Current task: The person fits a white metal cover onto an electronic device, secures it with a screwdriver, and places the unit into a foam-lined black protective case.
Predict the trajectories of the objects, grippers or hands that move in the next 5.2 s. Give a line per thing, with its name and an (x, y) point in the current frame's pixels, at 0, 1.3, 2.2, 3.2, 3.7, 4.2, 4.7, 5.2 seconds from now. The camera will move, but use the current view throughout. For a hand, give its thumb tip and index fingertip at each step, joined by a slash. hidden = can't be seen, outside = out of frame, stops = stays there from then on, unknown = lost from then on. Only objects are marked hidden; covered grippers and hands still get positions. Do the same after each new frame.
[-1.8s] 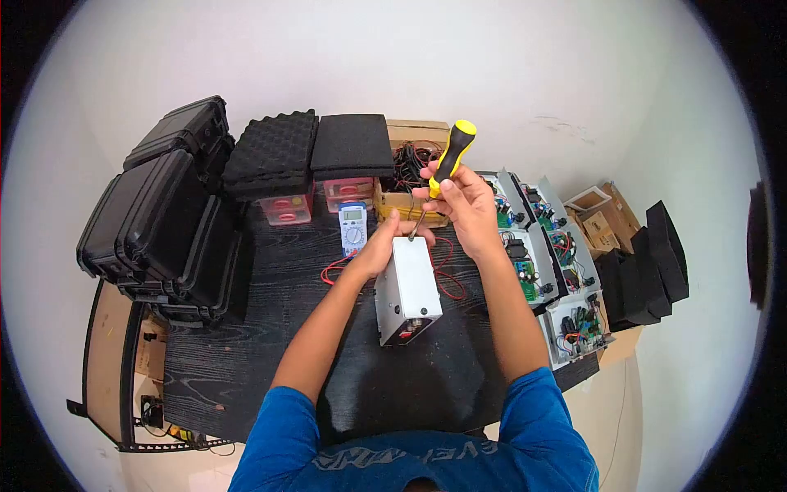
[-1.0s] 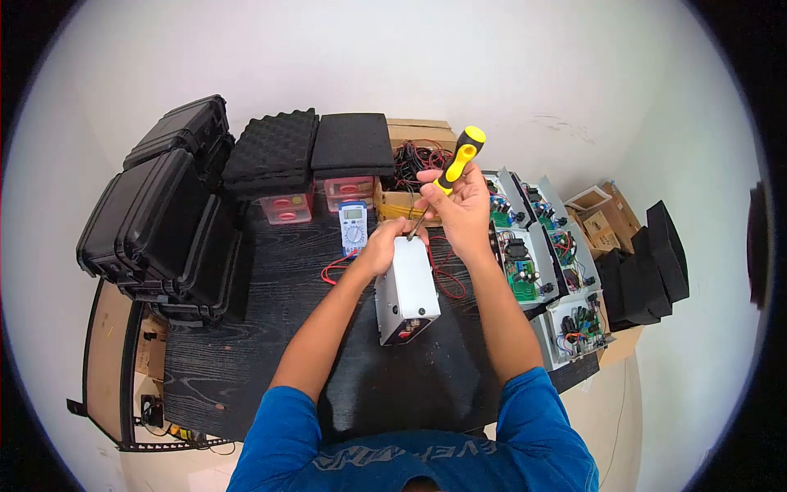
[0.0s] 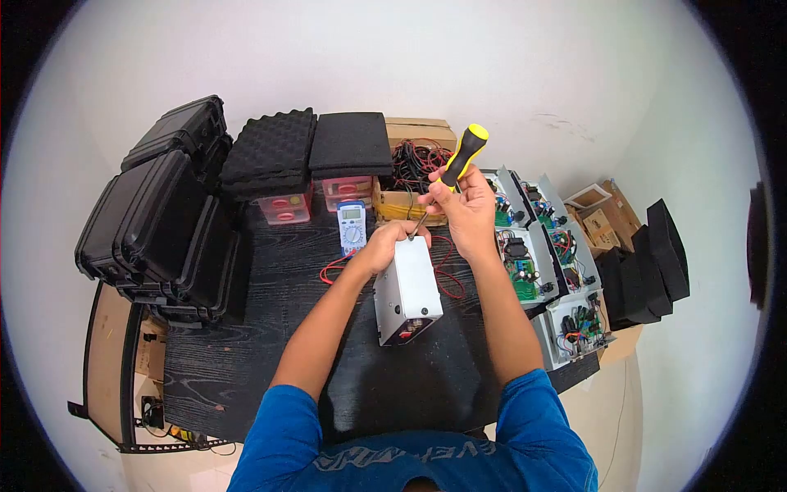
yellow and black screwdriver: (449, 178) (451, 180) (446, 178) (451, 183) (443, 179) (466, 175) (448, 276) (448, 270)
white metal electronic device: (408, 290) (405, 291) (408, 291) (407, 291) (407, 290) (407, 289) (397, 293) (367, 294)
left hand: (407, 229)/(427, 245) (399, 236)/(416, 242) (422, 316)/(435, 290) (418, 319)/(438, 295) (419, 318)/(437, 295) (424, 311)/(440, 294) (405, 315)/(427, 299) (362, 319)/(388, 297)
right hand: (437, 182)/(436, 166) (443, 183)/(444, 158) (440, 185)/(436, 169) (436, 184)/(444, 171) (430, 187)/(435, 172) (463, 170)/(462, 158) (439, 276)/(450, 258) (418, 289)/(427, 277)

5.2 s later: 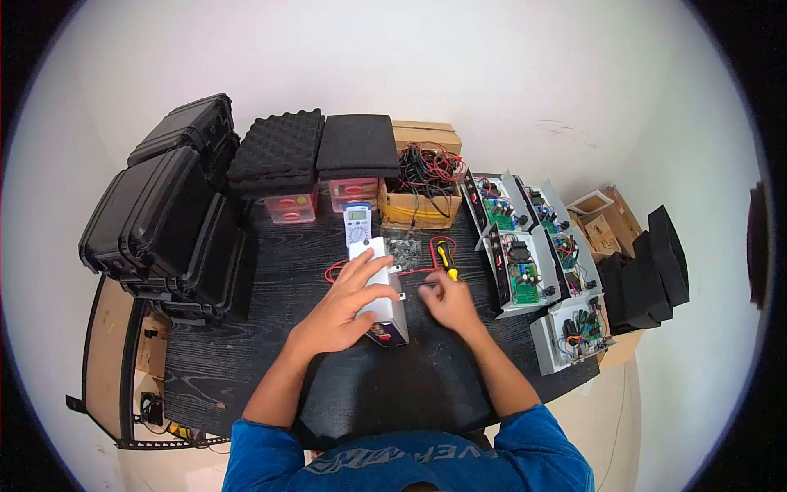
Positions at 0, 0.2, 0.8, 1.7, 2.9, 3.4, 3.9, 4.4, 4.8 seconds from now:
white metal electronic device: (378, 292) (363, 297) (386, 331) (445, 346) (471, 350) stops
black hard protective case: (146, 213) (146, 213) (146, 213) (146, 213) (146, 213) (146, 213) (137, 224) (145, 375) (219, 389)
left hand: (369, 318)/(394, 297) (337, 312)/(341, 256) (348, 345)/(333, 297) (410, 375)/(393, 317) (435, 387)/(428, 332) (127, 247)/(109, 206) (84, 234)/(84, 238) (105, 403)/(93, 385) (191, 416)/(161, 398)
right hand: (422, 291)/(432, 279) (396, 320)/(395, 306) (422, 349)/(429, 321) (479, 373)/(495, 344) (453, 347)/(454, 321) (253, 289)/(241, 233) (147, 251)/(146, 204) (179, 385)/(189, 336) (268, 396)/(274, 364)

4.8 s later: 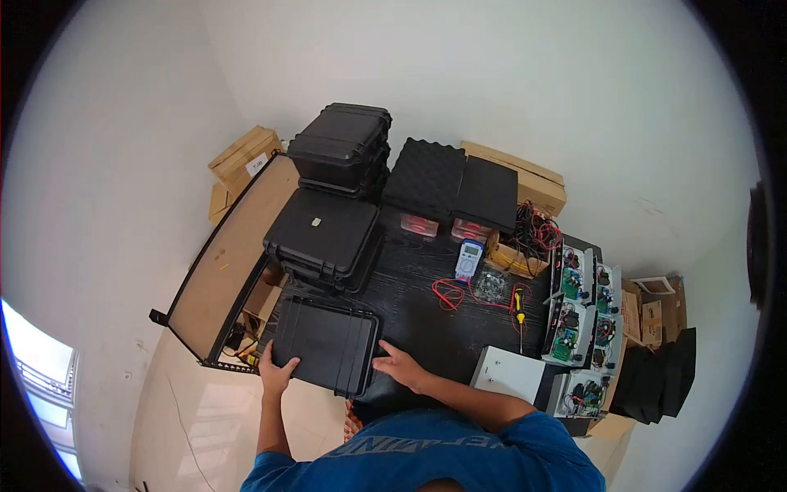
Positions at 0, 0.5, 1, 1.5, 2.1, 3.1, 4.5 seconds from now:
black hard protective case: (325, 346) (387, 355) (439, 338) (443, 335) (452, 328) (457, 305) (457, 297)
flat black foam sheet: (488, 189) (488, 189) (488, 189) (488, 189) (488, 189) (498, 184) (438, 339)
left hand: (298, 360)/(273, 341) (351, 389)/(328, 344) (404, 372)/(402, 332) (402, 373)/(414, 343) (407, 346)/(412, 319) (419, 249)/(420, 245) (416, 256)/(411, 240)
right hand: (373, 364)/(380, 342) (429, 375)/(442, 352) (447, 391)/(449, 360) (456, 376)/(451, 350) (484, 374)/(488, 342) (538, 190)/(538, 188) (455, 358)/(453, 339)

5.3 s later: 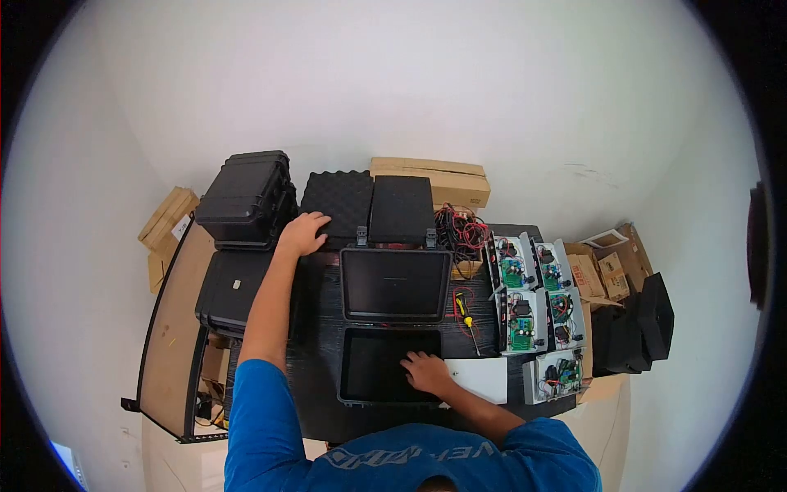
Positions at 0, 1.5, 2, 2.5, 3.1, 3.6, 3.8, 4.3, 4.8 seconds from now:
black egg-crate foam sheet: (336, 204) (388, 305) (393, 307) (394, 290) stops
left hand: (323, 236)/(328, 218) (323, 318)/(330, 295) (349, 337)/(347, 323) (362, 335)/(361, 319) (367, 342)/(367, 319) stops
right hand: (409, 377)/(404, 364) (413, 346)/(415, 342) (414, 353)/(413, 347) (417, 347)/(415, 329) (418, 347)/(415, 325) (629, 323)/(642, 309) (651, 338)/(667, 325) (649, 350)/(661, 326) (660, 332)/(662, 322)

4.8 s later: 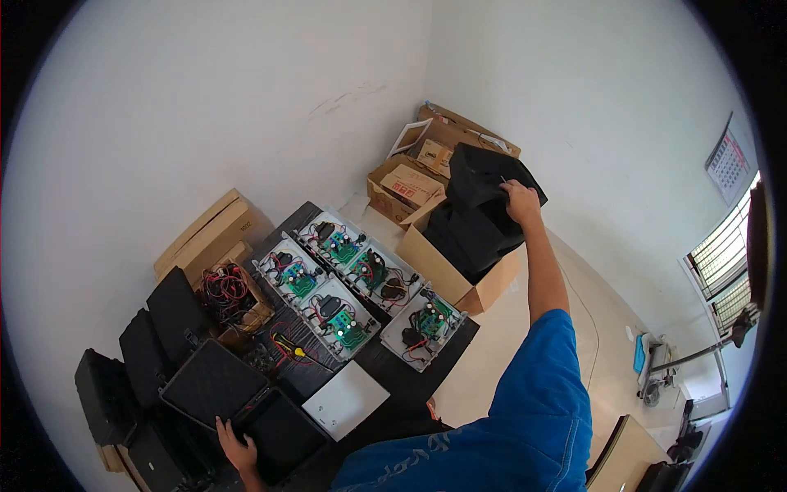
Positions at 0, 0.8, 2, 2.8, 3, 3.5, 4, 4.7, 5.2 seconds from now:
black foam frame insert: (498, 178) (342, 216) (250, 432) (255, 450) (261, 445) (264, 443) (271, 438) stops
black foam divider strip: hidden (350, 239) (261, 431) (239, 446) (226, 420) (263, 441) (256, 435) (248, 428) (243, 422)
left hand: (243, 439)/(226, 422) (245, 437)/(227, 423) (226, 446)/(210, 441) (253, 477)/(241, 476) (254, 471)/(232, 463) (256, 468)/(231, 458) (267, 464)/(236, 453) (249, 451)/(231, 447) (239, 435)/(233, 441)
right hand: (509, 199)/(502, 187) (381, 257)/(353, 240) (257, 418)/(245, 414) (235, 439)/(220, 438) (226, 426)/(212, 415) (267, 440)/(253, 428) (292, 419)/(270, 399) (264, 424)/(260, 414) (266, 417)/(259, 406)

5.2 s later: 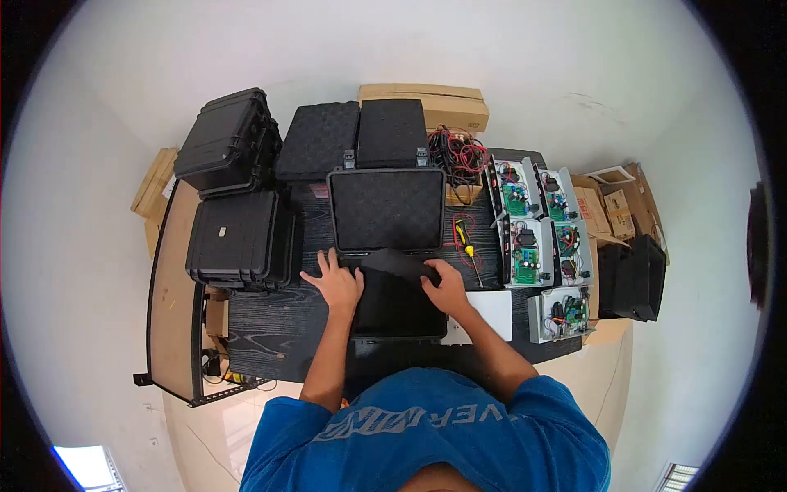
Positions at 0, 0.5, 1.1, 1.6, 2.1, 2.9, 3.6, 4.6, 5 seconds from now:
black foam divider strip: (396, 266) (385, 278) (387, 274) (390, 273) stops
left hand: (359, 273)/(343, 274) (348, 275)/(345, 271) (356, 282)/(355, 271) (359, 282)/(358, 271) (361, 280)/(361, 271) (341, 305)/(341, 296) (347, 317)/(343, 297) (354, 346)/(344, 330) (358, 335)/(356, 317)
right hand: (424, 278)/(426, 264) (413, 282)/(408, 268) (411, 280)/(403, 267) (423, 276)/(415, 267) (423, 276)/(415, 267) (394, 311)/(391, 302) (366, 306)/(360, 288) (366, 330)/(361, 324) (444, 313)/(445, 281)

